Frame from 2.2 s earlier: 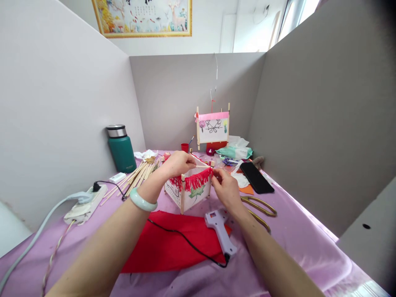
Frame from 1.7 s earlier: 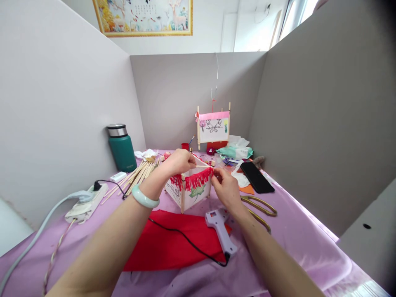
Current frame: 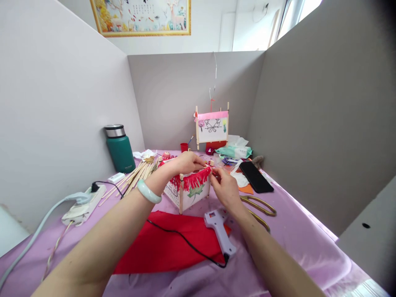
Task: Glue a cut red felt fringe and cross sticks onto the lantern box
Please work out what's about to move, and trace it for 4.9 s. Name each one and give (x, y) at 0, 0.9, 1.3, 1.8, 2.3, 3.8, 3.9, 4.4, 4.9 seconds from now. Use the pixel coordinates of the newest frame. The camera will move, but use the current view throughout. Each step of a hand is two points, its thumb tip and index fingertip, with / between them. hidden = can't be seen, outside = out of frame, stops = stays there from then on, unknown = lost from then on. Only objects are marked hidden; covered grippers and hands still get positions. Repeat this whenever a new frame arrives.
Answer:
thin wooden stick: (207, 167) (206, 165) (186, 166) (183, 166) (171, 164) (172, 163) (172, 163) (187, 165) (187, 165)
left hand: (204, 168)/(206, 171) (204, 167)/(202, 171) (166, 146)/(167, 145) (166, 153)/(169, 155) (166, 155)/(169, 154) (166, 155)/(169, 155) (166, 155)/(169, 155) (160, 157)/(164, 155) (160, 162)/(162, 162)
right hand: (211, 174)/(210, 173) (211, 175)/(210, 174) (214, 166)/(213, 165) (193, 158)/(190, 159) (178, 165)/(177, 167) (178, 164)/(177, 166) (178, 164)/(177, 165) (215, 150)/(211, 153) (212, 169)/(209, 169)

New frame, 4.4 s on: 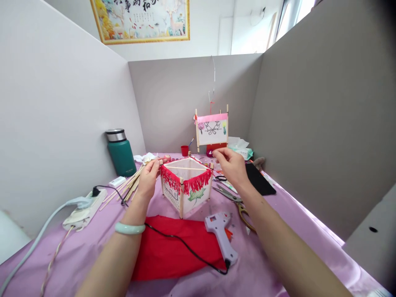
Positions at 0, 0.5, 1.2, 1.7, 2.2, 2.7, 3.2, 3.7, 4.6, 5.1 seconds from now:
thin wooden stick: hidden hidden hidden hidden hidden hidden (118, 175) (171, 158) (181, 168) (181, 168)
left hand: (160, 161)/(164, 158) (160, 166)/(162, 165) (161, 167)/(164, 167) (158, 166)/(162, 171) (140, 162)/(142, 166) (129, 180)/(122, 183) (128, 170)/(123, 171) (175, 160)/(175, 155) (183, 171)/(186, 167) (183, 170)/(186, 167)
right hand: (214, 153)/(210, 156) (212, 172)/(209, 172) (211, 173)/(209, 175) (212, 175)/(210, 174) (223, 167)/(218, 168) (227, 166)/(219, 170) stops

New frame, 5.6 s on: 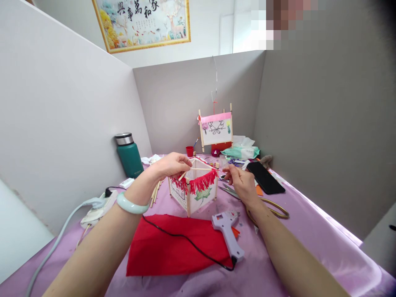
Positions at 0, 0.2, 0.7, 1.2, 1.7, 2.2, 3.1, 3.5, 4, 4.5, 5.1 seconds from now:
left hand: (189, 171)/(192, 168) (190, 171)/(192, 167) (192, 171)/(193, 170) (191, 169)/(189, 173) (181, 173)/(181, 178) (171, 164)/(173, 163) (170, 180)/(171, 178) (164, 160)/(166, 163) (177, 161)/(177, 159) stops
right hand: (231, 166)/(223, 172) (230, 166)/(223, 172) (230, 166)/(222, 173) (229, 167)/(222, 173) (228, 166)/(222, 174) (215, 177)/(215, 174) (208, 170)/(204, 170) (220, 168)/(216, 172) (213, 182)/(213, 181) (214, 181)/(214, 183) (214, 178)/(215, 181)

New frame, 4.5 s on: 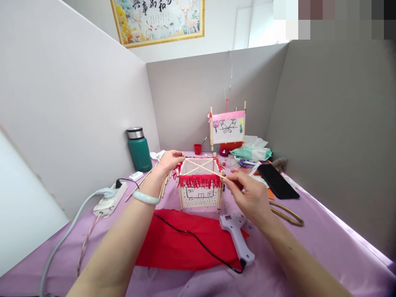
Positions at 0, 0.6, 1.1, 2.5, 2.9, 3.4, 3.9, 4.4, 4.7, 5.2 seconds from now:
thin wooden stick: (204, 168) (204, 167) (205, 167) (216, 169) hidden (215, 212) (220, 203) stops
large gold-handled scissors: (272, 207) (272, 207) (272, 207) (272, 207) (257, 204) (264, 208) (283, 224) (254, 222) (251, 217) (251, 218)
left hand: (189, 160)/(188, 156) (188, 160)/(187, 157) (189, 160)/(187, 157) (219, 168)/(221, 171) (216, 155)/(217, 151) (235, 205)/(235, 208) (235, 196)/(231, 197) (236, 195)/(233, 197) (236, 197)/(237, 198) (234, 197)/(236, 201)
right hand: (226, 181)/(225, 182) (225, 177)/(226, 181) (225, 178)/(226, 180) (239, 180)/(238, 179) (264, 209)/(266, 205) (270, 211)/(271, 205) (292, 254)/(269, 214) (249, 254)/(245, 210) (244, 245)/(242, 209) (245, 237)/(241, 212)

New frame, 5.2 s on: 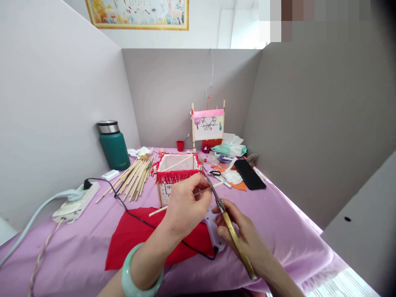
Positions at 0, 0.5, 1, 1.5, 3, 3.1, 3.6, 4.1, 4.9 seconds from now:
left hand: (208, 190)/(210, 194) (209, 187)/(211, 190) (209, 185)/(212, 188) (213, 189)/(215, 193) (210, 185)/(213, 192) (210, 187)/(212, 189) (208, 184)/(208, 198) (207, 182)/(210, 185) (209, 184)/(206, 201)
right hand: (217, 227)/(215, 204) (214, 219)/(215, 207) (213, 216)/(216, 204) (215, 220)/(217, 207) (212, 210)/(216, 204) (212, 210)/(216, 204) (211, 210)/(215, 205) (210, 207)/(215, 204) (210, 210)/(213, 205)

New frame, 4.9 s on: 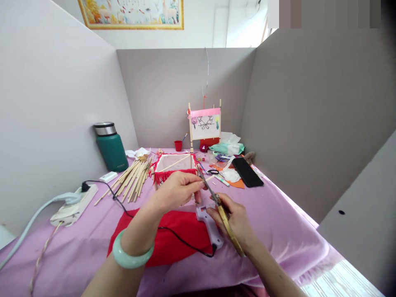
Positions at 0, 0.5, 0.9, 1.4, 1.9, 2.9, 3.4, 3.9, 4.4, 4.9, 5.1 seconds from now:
thin wooden stick: (184, 191) (180, 192) (184, 189) (182, 187) (183, 184) (180, 182) (177, 183) (175, 186) (184, 184) (180, 183) (180, 183)
large gold-handled scissors: (218, 202) (217, 199) (217, 201) (218, 196) (218, 199) (219, 197) (225, 200) (224, 207) (233, 213) (233, 186) (235, 187)
left hand: (206, 182)/(203, 199) (200, 180)/(203, 186) (202, 181)/(202, 195) (201, 177)/(206, 181) (204, 178)/(201, 190) (203, 173)/(204, 180) (198, 175)/(200, 173) (200, 175)/(201, 177) (205, 177)/(205, 181) (200, 175)/(201, 177) (201, 176)/(201, 177)
right hand: (208, 209)/(211, 203) (206, 208)/(212, 203) (207, 209)/(210, 202) (208, 205)/(212, 199) (207, 207)/(211, 202) (210, 206)/(212, 198) (218, 213)/(217, 205) (221, 216)/(214, 216) (247, 217)/(220, 228) (229, 190)/(229, 196) (228, 192)/(236, 192)

